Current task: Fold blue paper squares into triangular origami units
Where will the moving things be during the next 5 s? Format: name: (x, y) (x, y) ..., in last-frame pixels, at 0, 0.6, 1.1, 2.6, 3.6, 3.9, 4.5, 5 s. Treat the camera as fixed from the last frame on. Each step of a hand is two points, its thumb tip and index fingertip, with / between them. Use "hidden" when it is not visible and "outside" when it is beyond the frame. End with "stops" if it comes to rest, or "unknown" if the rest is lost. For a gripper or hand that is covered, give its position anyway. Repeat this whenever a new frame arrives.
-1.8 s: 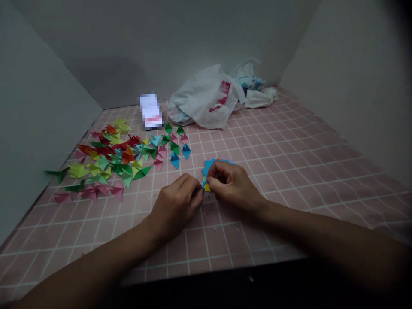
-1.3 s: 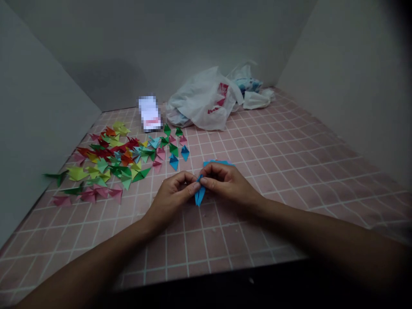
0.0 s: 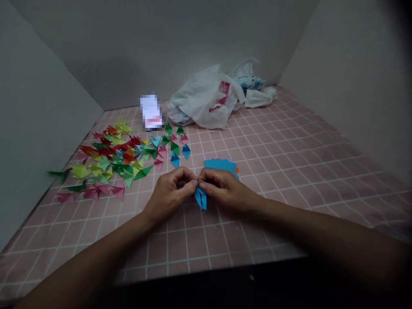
blue folded origami paper: (201, 197) (200, 194) (200, 190) (200, 198) (200, 184) (200, 182) (200, 176) (197, 176)
left hand: (198, 181)/(195, 185) (198, 176)/(195, 187) (201, 176)/(196, 184) (203, 185)/(199, 188) (205, 188)/(200, 184) (205, 190)/(199, 177) (204, 183)/(194, 171) (197, 174)/(187, 168)
right hand: (197, 185)/(203, 191) (200, 186)/(205, 191) (201, 182)/(205, 188) (200, 179)/(206, 187) (201, 176)/(207, 182) (202, 179)/(210, 185) (205, 173)/(210, 179) (199, 182)/(203, 189)

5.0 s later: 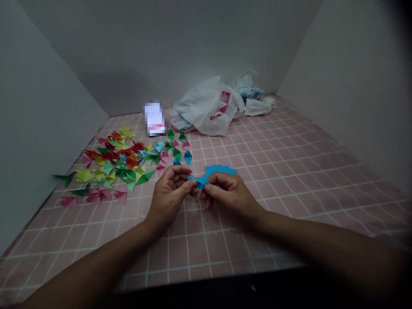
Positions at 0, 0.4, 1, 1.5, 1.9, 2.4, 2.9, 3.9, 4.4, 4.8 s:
left hand: (199, 180)/(189, 173) (194, 176)/(190, 177) (192, 178)/(190, 172) (194, 179)/(190, 177) (195, 178)/(190, 180) (197, 184)/(195, 186) (194, 177)/(186, 173) (200, 186)/(197, 186) (201, 185)/(196, 183) (202, 188)/(197, 184)
right hand: (201, 188)/(205, 195) (202, 186)/(205, 193) (202, 191)/(206, 198) (202, 189)/(206, 197) (201, 190)/(206, 197) (200, 185)/(207, 199) (203, 179)/(204, 182) (200, 187)/(206, 190) (200, 184)/(206, 187) (201, 189)/(205, 185)

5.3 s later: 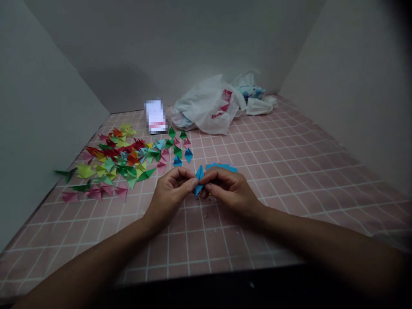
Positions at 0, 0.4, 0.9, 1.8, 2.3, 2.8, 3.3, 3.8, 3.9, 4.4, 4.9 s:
left hand: (198, 180)/(194, 180) (206, 188)/(197, 181) (207, 186)/(200, 198) (202, 181)/(197, 196) (197, 174)/(193, 191) (201, 178)/(195, 191) (203, 179)/(198, 182) (202, 180)/(196, 193) (201, 180)/(196, 194) (206, 187)/(202, 182) (200, 180)/(196, 185)
right hand: (204, 188)/(202, 185) (202, 180)/(209, 185) (205, 175)/(212, 186) (203, 175)/(212, 191) (209, 168)/(216, 183) (211, 167)/(216, 183) (210, 170)/(216, 186) (206, 175)/(213, 191) (204, 178)/(211, 191) (206, 174)/(215, 190) (200, 182)/(206, 184)

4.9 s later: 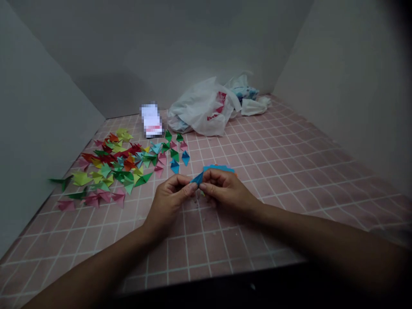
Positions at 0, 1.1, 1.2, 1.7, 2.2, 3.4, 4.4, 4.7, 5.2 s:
blue folded origami paper: (198, 179) (197, 181) (197, 181) (197, 183) (200, 183) (199, 184) (200, 185) (201, 186) (202, 187)
left hand: (197, 183)/(193, 188) (199, 184)/(192, 179) (199, 184)/(192, 179) (198, 185)/(193, 178) (200, 187)/(193, 184) (201, 185)/(198, 191) (200, 187)/(195, 190) (197, 182)/(194, 179) (198, 183)/(196, 180)

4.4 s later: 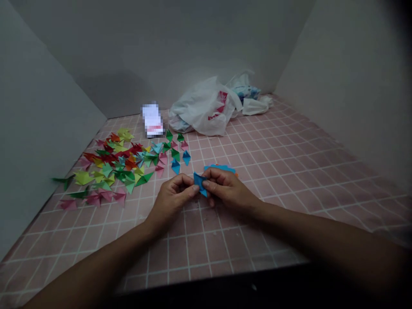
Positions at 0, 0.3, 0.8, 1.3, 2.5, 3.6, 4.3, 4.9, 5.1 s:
left hand: (200, 186)/(195, 190) (197, 181)/(195, 179) (199, 183)/(197, 180) (199, 185)/(194, 182) (204, 188)/(198, 187) (198, 185)/(193, 189) (201, 188)/(200, 188) (203, 189)/(201, 190) (203, 189)/(197, 182)
right hand: (200, 184)/(204, 186) (200, 182)/(207, 189) (200, 181)/(206, 191) (199, 183)/(202, 191) (197, 185)/(204, 196) (201, 185)/(205, 188) (203, 186)/(205, 190) (202, 182)/(206, 186) (203, 179)/(208, 181)

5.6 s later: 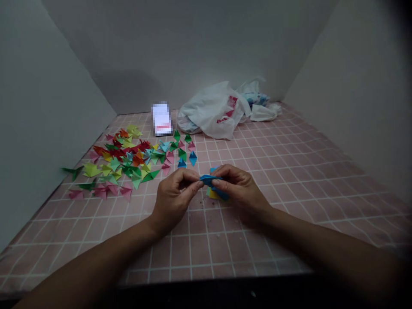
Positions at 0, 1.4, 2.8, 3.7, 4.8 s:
left hand: (202, 182)/(199, 184) (201, 181)/(190, 178) (207, 184)/(201, 184) (205, 186)/(201, 186) (202, 189)/(201, 193)
right hand: (210, 181)/(214, 183) (213, 177)/(217, 180) (212, 181)/(215, 180) (206, 187)/(208, 185) (207, 186)/(208, 189)

